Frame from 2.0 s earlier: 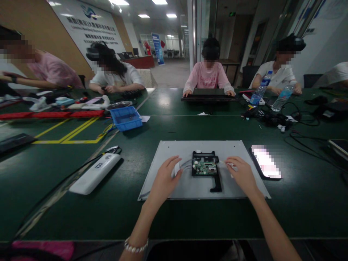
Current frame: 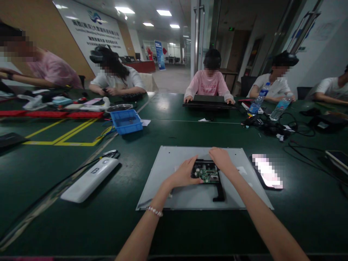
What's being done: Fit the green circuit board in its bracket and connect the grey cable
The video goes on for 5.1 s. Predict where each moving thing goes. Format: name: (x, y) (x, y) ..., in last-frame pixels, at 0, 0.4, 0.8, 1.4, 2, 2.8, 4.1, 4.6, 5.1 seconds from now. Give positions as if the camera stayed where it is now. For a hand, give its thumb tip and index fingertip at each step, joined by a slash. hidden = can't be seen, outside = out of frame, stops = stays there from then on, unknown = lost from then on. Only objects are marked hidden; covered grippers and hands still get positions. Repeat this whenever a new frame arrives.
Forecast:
right hand: (211, 154)/(211, 157) (203, 159)/(202, 162) (202, 159)/(200, 160) (202, 160)/(199, 161) (202, 159)/(199, 160) (228, 166)/(223, 162) (227, 166)/(224, 165) (213, 156)/(210, 157) (203, 160)/(199, 160)

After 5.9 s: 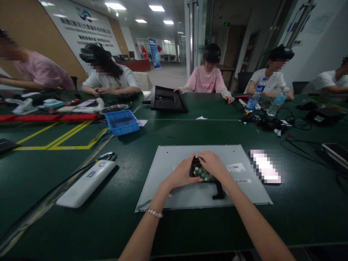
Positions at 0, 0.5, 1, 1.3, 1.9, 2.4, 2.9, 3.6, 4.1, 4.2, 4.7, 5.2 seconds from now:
short white tape strip: (240, 167) (240, 167) (236, 166) (231, 168) (221, 172) (222, 173) (223, 171) (222, 173) stops
left hand: (201, 181)/(196, 153) (200, 176)/(195, 152) (195, 159)/(194, 149) (200, 163)/(204, 154) (216, 181)/(221, 172) (216, 183)/(221, 175) (215, 178)/(220, 166) (217, 182)/(222, 174) (217, 182)/(221, 175) (217, 182)/(221, 175) (210, 171)/(214, 161) (174, 169)/(176, 162)
right hand: (201, 158)/(199, 159) (211, 156)/(206, 155) (233, 168)/(228, 164) (234, 166)/(231, 166) (223, 171)/(221, 171) (223, 172)/(222, 171) (226, 169)/(225, 169) (224, 171)/(222, 171) (224, 171)/(222, 170) (224, 172)/(222, 171) (229, 170)/(226, 169) (226, 174)/(222, 173)

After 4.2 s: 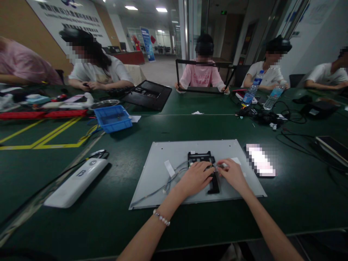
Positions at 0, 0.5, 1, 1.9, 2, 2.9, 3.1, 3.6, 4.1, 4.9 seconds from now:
short white tape strip: (216, 168) (218, 167) (217, 169) (217, 170) (217, 170) (217, 170) (217, 170) (217, 170) (217, 168) (225, 163)
long white tape strip: (170, 169) (170, 169) (171, 169) (174, 171) (175, 174) (176, 179) (175, 178) (176, 177) (175, 172) (173, 166)
left hand: (211, 178)/(216, 171) (204, 168)/(209, 157) (168, 166)/(170, 159) (173, 168)/(176, 162) (172, 169)/(176, 163) (175, 175)/(179, 171) (176, 183)/(179, 171) (176, 182)/(179, 170) (179, 191)/(182, 183) (172, 179)/(173, 179)
right hand: (219, 168)/(217, 166) (223, 166)/(221, 164) (221, 169)/(217, 169) (177, 196)/(174, 187) (176, 200)/(174, 190) (170, 230)/(174, 195) (171, 228)/(174, 196) (201, 196)/(194, 184) (221, 171)/(217, 166) (230, 162)/(227, 160)

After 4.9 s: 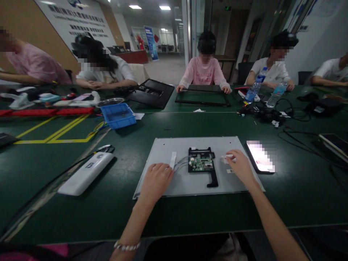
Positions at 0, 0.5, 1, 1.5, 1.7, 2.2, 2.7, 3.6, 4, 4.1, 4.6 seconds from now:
short white tape strip: (224, 159) (224, 159) (224, 158) (224, 158) (223, 159) (224, 158) (223, 158) (223, 158) (220, 157) (220, 156) (218, 155)
left hand: (172, 172)/(173, 172) (194, 151)/(194, 152) (195, 145)/(195, 147) (175, 155)/(177, 147) (171, 158)/(176, 152) (171, 153)/(174, 151) (172, 156)/(174, 156) (185, 154)/(188, 146) (200, 169)/(196, 145) (200, 171)/(195, 146) unknown
right hand: (228, 158)/(226, 155) (228, 158)/(225, 156) (228, 158)/(225, 156) (226, 161)/(223, 157) (226, 161)/(223, 157) (229, 158)/(226, 157) (228, 158)/(226, 157) (226, 161)/(223, 157) (227, 158)/(223, 156) (226, 157)/(222, 153) (196, 147)/(194, 145)

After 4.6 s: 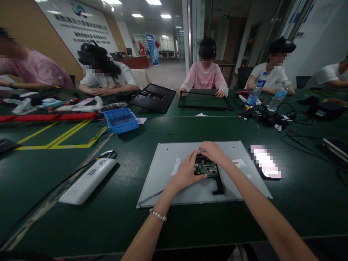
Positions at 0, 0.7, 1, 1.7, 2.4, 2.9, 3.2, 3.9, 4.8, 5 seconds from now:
small white tape piece: (198, 150) (218, 153) (218, 152) (218, 152) (219, 150) (213, 150) (202, 149) (197, 152) stops
right hand: (201, 152)/(198, 150) (221, 151)/(218, 153) (229, 157)/(224, 154) (225, 157)/(222, 151) (220, 150)/(217, 149) (214, 151)/(210, 150) (204, 150)/(201, 150) (202, 154)/(198, 154) stops

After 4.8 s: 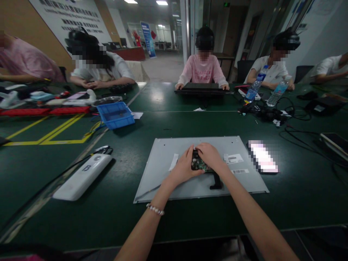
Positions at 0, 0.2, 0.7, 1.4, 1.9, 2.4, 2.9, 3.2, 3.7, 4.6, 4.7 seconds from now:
short white tape strip: (238, 157) (238, 157) (238, 157) (227, 157) (220, 161) (219, 162) (220, 164) (220, 164) (222, 166) (231, 158) (231, 159)
left hand: (203, 172)/(195, 145) (203, 172)/(194, 146) (203, 172)/(194, 145) (209, 175)/(215, 159) (211, 174)/(215, 160) (215, 173)/(217, 160) (215, 173)/(219, 165) (215, 173)/(220, 165) (215, 173)/(220, 163) (198, 151)/(199, 151) (199, 150)/(198, 152)
right hand: (201, 150)/(196, 151) (200, 151)/(196, 152) (200, 150)/(195, 150) (228, 157)/(224, 153) (223, 161)/(223, 159) (222, 161)/(220, 160) (221, 163)/(219, 162) (222, 164)/(219, 162) (223, 162)/(220, 160) (231, 155)/(229, 154) (231, 155)/(228, 154)

